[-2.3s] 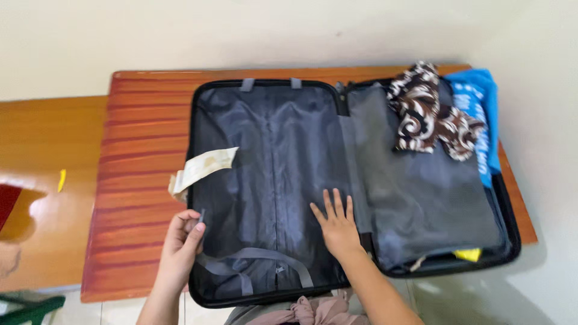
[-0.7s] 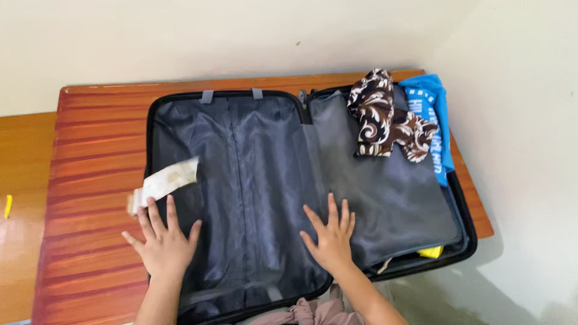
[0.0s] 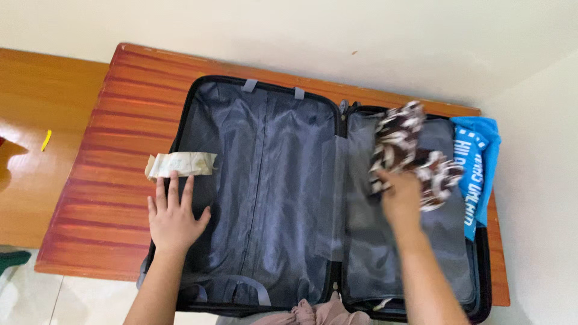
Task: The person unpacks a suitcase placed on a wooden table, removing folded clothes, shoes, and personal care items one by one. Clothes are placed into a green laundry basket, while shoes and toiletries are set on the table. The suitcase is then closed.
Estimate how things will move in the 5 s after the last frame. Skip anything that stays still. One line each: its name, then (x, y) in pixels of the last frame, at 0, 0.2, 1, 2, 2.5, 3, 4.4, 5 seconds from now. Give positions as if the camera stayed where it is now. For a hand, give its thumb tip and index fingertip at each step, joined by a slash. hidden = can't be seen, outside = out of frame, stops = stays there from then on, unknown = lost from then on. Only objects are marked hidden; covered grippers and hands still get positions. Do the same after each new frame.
brown batik patterned garment: (411, 158) (346, 186) (286, 237) (374, 288) outside outside outside outside
left hand: (207, 208)/(189, 176) (238, 206)/(212, 180) (274, 225)/(289, 231) (308, 226)/(319, 214) outside/(423, 311) outside (343, 274)/(344, 231) (250, 235)/(252, 205)
right hand: (392, 190)/(379, 173) (311, 222)/(311, 215) (303, 245)/(325, 208) outside outside outside outside (359, 311)/(385, 289)

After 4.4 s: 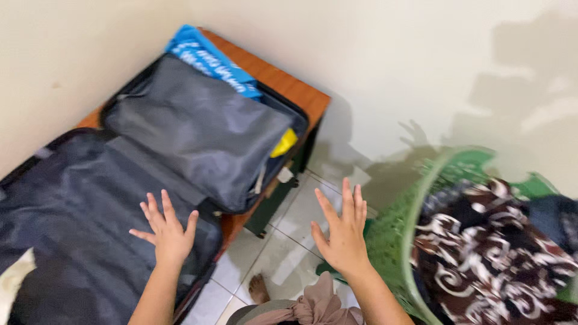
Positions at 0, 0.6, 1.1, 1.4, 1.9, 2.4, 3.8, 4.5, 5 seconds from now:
blue T-shirt with white lettering: (210, 61) (210, 61) (210, 61) (210, 61) (241, 66) (217, 88) (176, 209) (299, 201) (439, 200)
left hand: (196, 213)/(162, 192) (146, 272)/(123, 256) (138, 268)/(108, 254) (135, 258)/(100, 250) (138, 258)/(101, 252) (146, 239)/(106, 231) (105, 240)/(86, 223) (230, 194)/(221, 168) (361, 166)/(351, 134)
right hand: (315, 224)/(317, 190) (231, 217)/(222, 188) (228, 181)/(224, 159) (243, 122)/(246, 101) (271, 96)/(278, 94) (232, 129)/(229, 115) (226, 178)/(220, 161) (383, 214)/(382, 206) (507, 261)/(530, 289)

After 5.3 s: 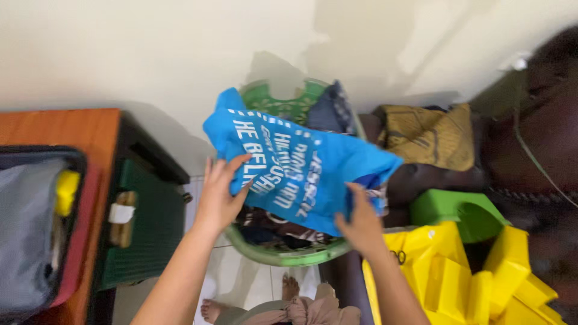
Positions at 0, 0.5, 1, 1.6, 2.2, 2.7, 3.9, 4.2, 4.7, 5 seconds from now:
blue T-shirt with white lettering: (296, 167) (317, 163) (323, 156) (318, 157) (323, 154) (325, 164) (235, 185) hidden hidden hidden
grey fabric suitcase divider flap: (25, 230) (25, 230) (25, 230) (25, 230) (25, 230) (25, 230) (25, 230) (25, 230) (52, 209) (53, 214)
left hand: (249, 185)/(244, 157) (275, 189)/(275, 155) (284, 187)/(274, 155) (282, 187)/(272, 156) (289, 190)/(278, 160) (238, 260)/(236, 237) outside outside outside outside
right hand: (337, 214)/(349, 183) (333, 220)/(338, 183) (338, 210)/(342, 174) (335, 206)/(339, 180) (339, 204)/(343, 177) (353, 207)/(358, 184) (122, 270)/(102, 247) (114, 228)/(116, 195) (107, 189)/(137, 164) (115, 194)/(145, 171)

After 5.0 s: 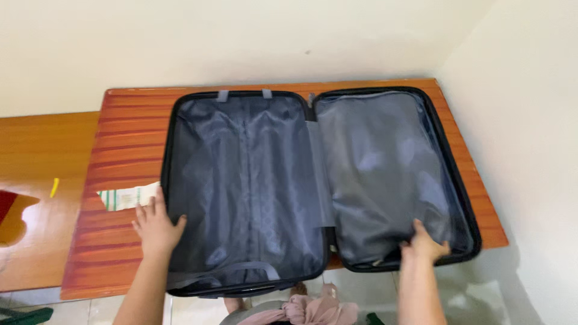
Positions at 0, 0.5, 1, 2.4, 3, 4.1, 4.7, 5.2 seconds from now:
grey fabric suitcase divider flap: (384, 173) (354, 155) (265, 177) (275, 183) stops
long yellow box: hidden hidden (330, 145) (335, 151) (339, 149) (80, 171) (115, 160) (111, 162)
left hand: (190, 218)/(161, 186) (189, 212)/(157, 184) (190, 212)/(169, 184) (187, 216)/(169, 184) (187, 214)/(169, 184) (72, 200)/(66, 189) (111, 188)/(100, 176) (150, 183)/(131, 160)
right hand: (417, 222)/(442, 239) (386, 180)/(392, 180) (243, 262)/(246, 254) (337, 194)/(356, 182) (347, 186)/(358, 175) (243, 241)/(248, 218) (239, 243)/(244, 219) (242, 225)/(240, 209)

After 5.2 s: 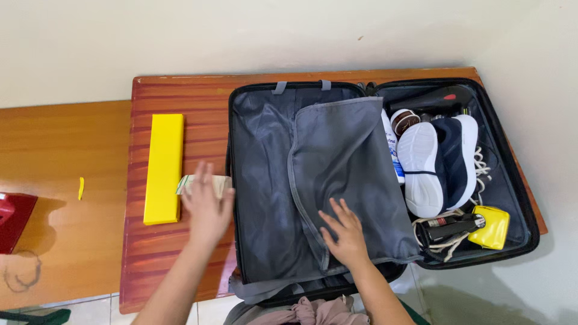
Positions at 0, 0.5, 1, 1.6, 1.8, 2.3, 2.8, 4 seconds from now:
navy sneaker with white sole: (422, 170) (422, 170) (416, 173) (395, 158) (336, 176) (265, 212) (138, 254) (144, 260)
left hand: (231, 191)/(209, 166) (286, 233)/(285, 198) (281, 226)/(282, 197) (282, 226)/(283, 196) (314, 225)/(306, 200) (270, 241)/(277, 217) (154, 254)/(121, 250) (323, 207)/(314, 185)
right hand: (323, 230)/(321, 213) (427, 207)/(443, 190) (428, 189)/(446, 184) (403, 208)/(402, 184) (385, 220)/(369, 209) (334, 231)/(321, 231) (312, 220)/(299, 211) (407, 223)/(406, 206)

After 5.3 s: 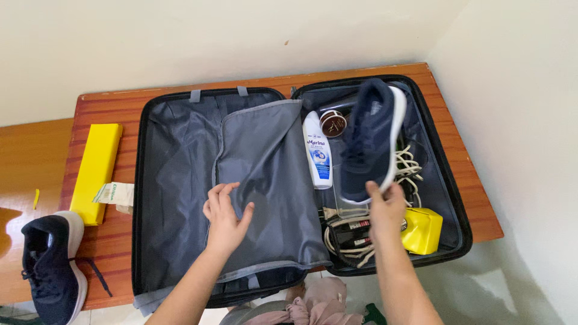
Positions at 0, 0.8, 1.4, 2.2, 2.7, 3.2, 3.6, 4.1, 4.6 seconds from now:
navy sneaker with white sole: (373, 140) (97, 210) (103, 258) (87, 259) stops
clear phone case: (347, 200) (347, 200) (347, 200) (347, 200) (347, 200) (338, 186) (352, 183) (243, 190) (74, 197)
left hand: (251, 206)/(234, 183) (115, 250)/(95, 231) (103, 286)/(92, 265) (97, 243)/(77, 223) (205, 217)/(182, 184) (245, 214)/(226, 179) (243, 212)/(225, 180) (244, 211)/(243, 195) (97, 221)/(66, 202)
right hand: (370, 183)/(377, 181) (206, 247)/(206, 214) (163, 258)/(159, 232) (215, 237)/(217, 213) (318, 214)/(321, 200) (332, 211)/(357, 189) (364, 195)/(367, 195) (261, 216)/(262, 206) (263, 226)/(263, 211)

